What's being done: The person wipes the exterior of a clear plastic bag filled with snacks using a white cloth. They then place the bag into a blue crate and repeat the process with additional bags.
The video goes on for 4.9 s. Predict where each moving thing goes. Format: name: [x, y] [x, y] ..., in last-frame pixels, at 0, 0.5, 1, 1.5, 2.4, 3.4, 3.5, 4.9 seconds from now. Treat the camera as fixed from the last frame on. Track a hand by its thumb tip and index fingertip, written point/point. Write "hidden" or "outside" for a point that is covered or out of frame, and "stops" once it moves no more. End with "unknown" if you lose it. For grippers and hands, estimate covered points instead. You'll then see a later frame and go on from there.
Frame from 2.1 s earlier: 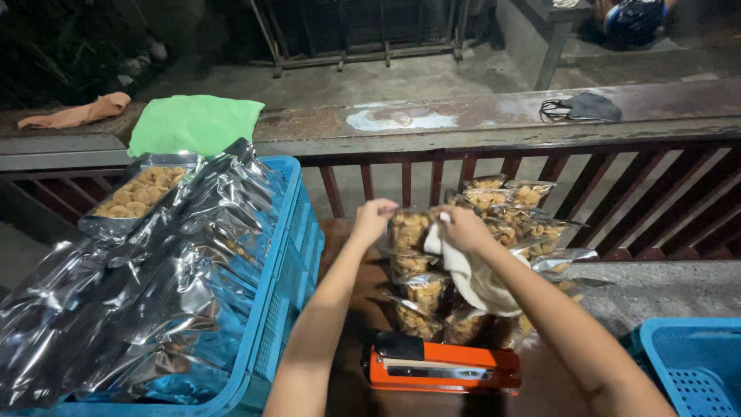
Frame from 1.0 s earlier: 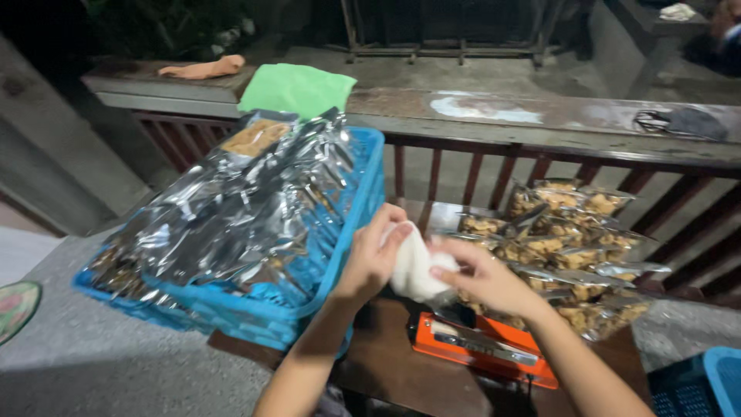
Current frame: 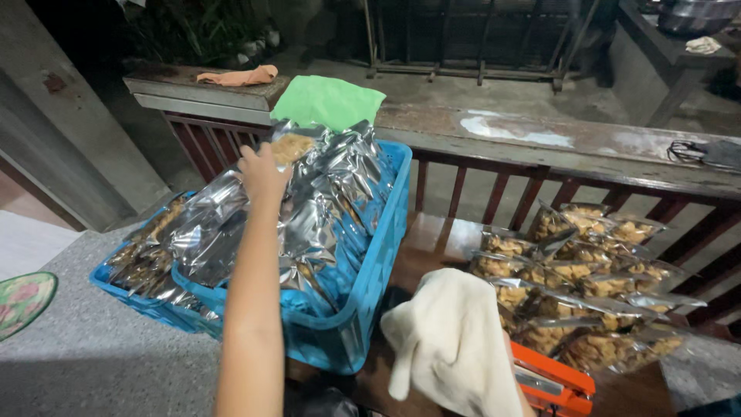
white cloth: [454, 342] [483, 335] [542, 366] [550, 363] [551, 366] [540, 342] [541, 343] [550, 332]
clear foil-backed snack bag: [287, 149] [409, 259] [483, 367] [497, 363] [504, 394] [480, 360] stops
left hand: [290, 172]/[267, 152] [386, 313]/[364, 281] [505, 302]/[485, 268] [526, 293]/[518, 299] [542, 323]/[537, 313] [508, 296]/[518, 296] [515, 299]/[523, 295] [480, 301]/[487, 295]
right hand: [481, 310]/[455, 302] [484, 300]/[465, 289] [541, 326]/[534, 313] [560, 330]/[560, 309] [562, 351]/[569, 319] [551, 341]/[543, 315] [544, 341]/[536, 318] [581, 306]/[562, 307]

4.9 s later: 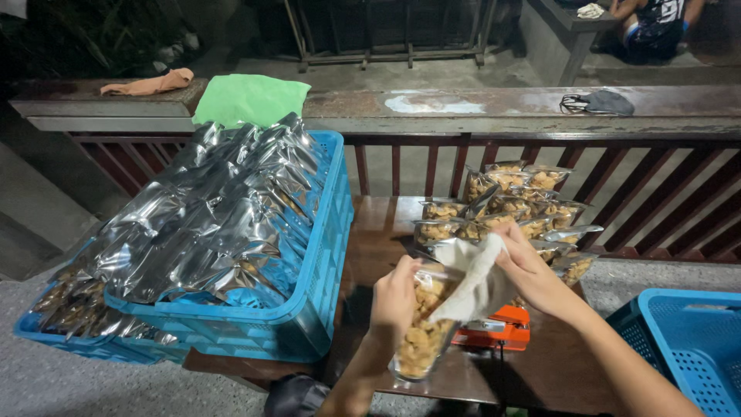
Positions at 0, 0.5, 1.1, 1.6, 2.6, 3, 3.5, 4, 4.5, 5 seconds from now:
white cloth: [475, 281] [461, 322] [462, 327] [470, 306] [429, 260] [439, 271] [440, 327] [443, 327] [445, 322] [419, 346]
clear foil-backed snack bag: [424, 324] [412, 346] [418, 348] [424, 321] [430, 302] [418, 275] [402, 259] [405, 259] [419, 285] [384, 259]
left hand: [412, 267]/[418, 260] [419, 267]/[423, 264] [424, 261]/[423, 265] [401, 239]/[400, 238] [401, 299]/[419, 275] [400, 289]/[419, 267] [361, 270]/[403, 262] [367, 248]/[398, 230] [409, 304]/[431, 288] [361, 254]/[368, 233]
right hand: [494, 254]/[482, 258] [440, 281]/[446, 272] [445, 284]/[442, 269] [472, 270]/[468, 265] [432, 252]/[432, 223] [443, 279]/[449, 241] [429, 333]/[457, 289] [434, 349]/[430, 326] [421, 266]/[447, 228] [416, 322]/[431, 294]

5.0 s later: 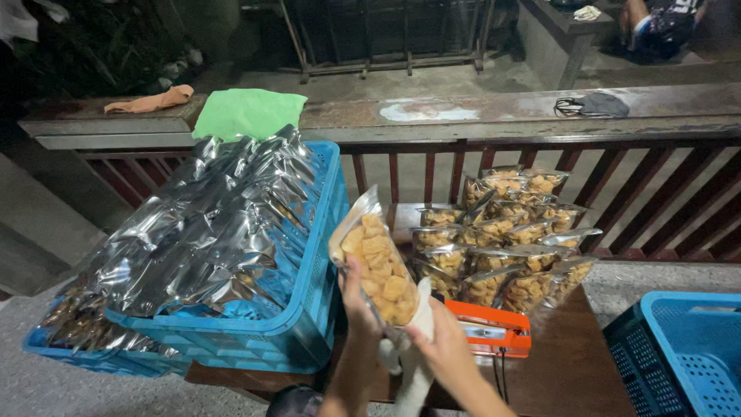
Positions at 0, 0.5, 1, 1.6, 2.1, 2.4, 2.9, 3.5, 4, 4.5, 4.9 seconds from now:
white cloth: [415, 353] [483, 280] [455, 273] [456, 277] [393, 281] [383, 280] [400, 266] [387, 295] [440, 280] [460, 286] [466, 280]
clear foil-backed snack bag: [376, 266] [396, 233] [406, 232] [403, 239] [399, 250] stops
clear foil-backed snack bag: hidden hidden hidden hidden hidden hidden [279, 193] [365, 257] [391, 305] [410, 318] [416, 326]
left hand: [353, 262]/[361, 241] [393, 219]/[392, 206] [399, 237]/[401, 230] [418, 259]/[420, 247] [351, 243]/[347, 239] [284, 201]/[278, 193] [273, 171]/[271, 176] [376, 245]/[371, 241] [376, 244]/[343, 214] [402, 236]/[398, 253] [425, 259]/[411, 244]
right hand: [412, 329]/[426, 301] [440, 231]/[435, 191] [422, 229]/[419, 227] [425, 238]/[418, 229] [412, 268]/[397, 256] [402, 242]/[380, 237] [424, 243]/[401, 236] [412, 253]/[387, 239] [434, 264]/[427, 245] [443, 272]/[452, 246] [455, 272]/[470, 252]

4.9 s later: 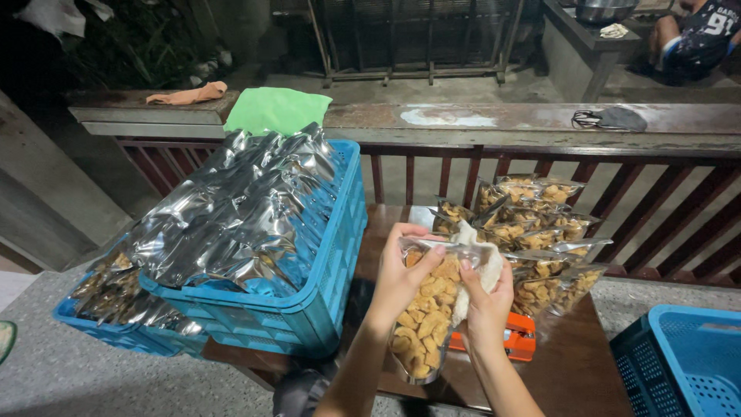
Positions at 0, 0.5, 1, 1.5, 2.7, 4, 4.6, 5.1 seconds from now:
white cloth: [477, 272] [479, 267] [477, 247] [456, 279] [449, 311] [434, 287] [443, 275] [413, 311]
clear foil-backed snack bag: [428, 310] [424, 311] [420, 331] [436, 343] [416, 351] [414, 338] [405, 296] [383, 341]
left hand: [441, 248]/[428, 234] [422, 240]/[418, 242] [430, 260]/[428, 255] [419, 268]/[436, 261] [416, 268]/[429, 256] [404, 249]/[414, 250] [384, 246]/[386, 242] [399, 268]/[398, 250]
right hand: [467, 264]/[482, 247] [488, 260]/[489, 246] [454, 288]/[447, 255] [447, 268]/[448, 260] [439, 278]/[434, 274] [423, 274]/[427, 259] [450, 245]/[462, 248] [408, 264]/[394, 236]

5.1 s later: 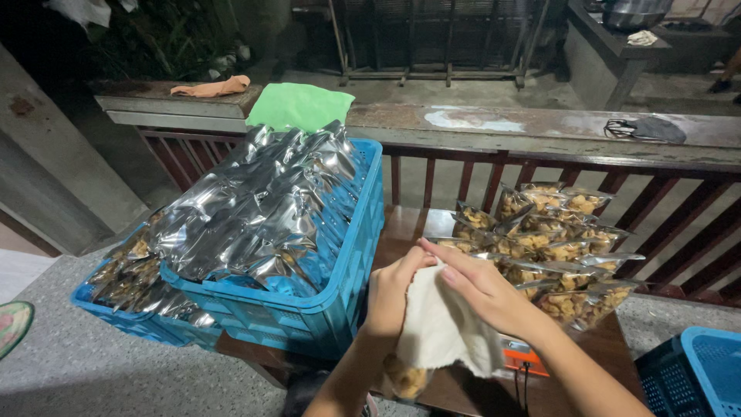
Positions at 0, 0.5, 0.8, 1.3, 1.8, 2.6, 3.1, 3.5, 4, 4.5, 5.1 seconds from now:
white cloth: [446, 324] [455, 335] [437, 318] [433, 276] [409, 315] [410, 304] [399, 334] [409, 347] [443, 329] [439, 349] [420, 318]
clear foil-backed snack bag: [411, 353] [412, 364] [400, 340] [399, 255] [402, 252] [401, 256] [385, 249] [381, 244] [411, 249] [404, 275] [390, 278]
left hand: [430, 277]/[429, 258] [412, 266]/[423, 263] [388, 249]/[392, 248] [403, 262]/[381, 239] [377, 285]/[411, 274] [380, 318]/[405, 307] [375, 311]/[400, 302] [359, 265]/[384, 251] [373, 253]/[378, 249] [359, 298]/[411, 275] [367, 301]/[409, 278]
right hand: [442, 274]/[427, 244] [436, 280]/[442, 270] [456, 287]/[458, 278] [452, 254]/[452, 246] [403, 323]/[397, 282] [400, 277]/[418, 229] [403, 311]/[405, 291] [406, 320]/[432, 265] [460, 298]/[461, 281] [440, 317]/[436, 287] [383, 312]/[414, 263]

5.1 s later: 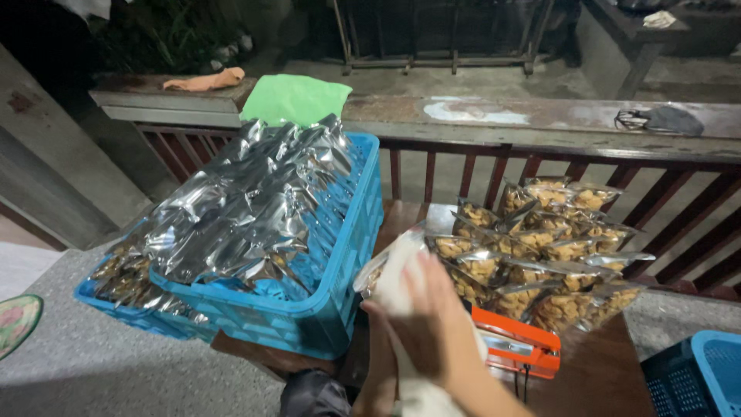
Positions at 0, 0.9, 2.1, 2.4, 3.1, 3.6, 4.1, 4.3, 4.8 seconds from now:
white cloth: [417, 324] [490, 338] [421, 318] [410, 337] [437, 287] [406, 318] [454, 328] [465, 326] [464, 330]
clear foil-backed snack bag: [384, 284] [418, 226] [436, 235] stops
clear foil-backed snack bag: hidden hidden [283, 216] [276, 228] [356, 245] [389, 271] [428, 300] [425, 307] [424, 317]
left hand: [364, 301]/[409, 277] [415, 220]/[408, 205] [304, 203]/[268, 191] [292, 210]/[278, 213] [326, 234]/[326, 227] [370, 254]/[395, 230] [422, 286]/[430, 274] [401, 256]/[412, 253] [408, 243]/[414, 248]
right hand: [378, 316]/[412, 266] [500, 338]/[508, 323] [445, 287]/[426, 284] [427, 289]/[410, 293] [468, 274]/[410, 263] [423, 278]/[445, 233] [460, 268]/[479, 257] [475, 261]/[478, 251] [465, 271]/[468, 257]

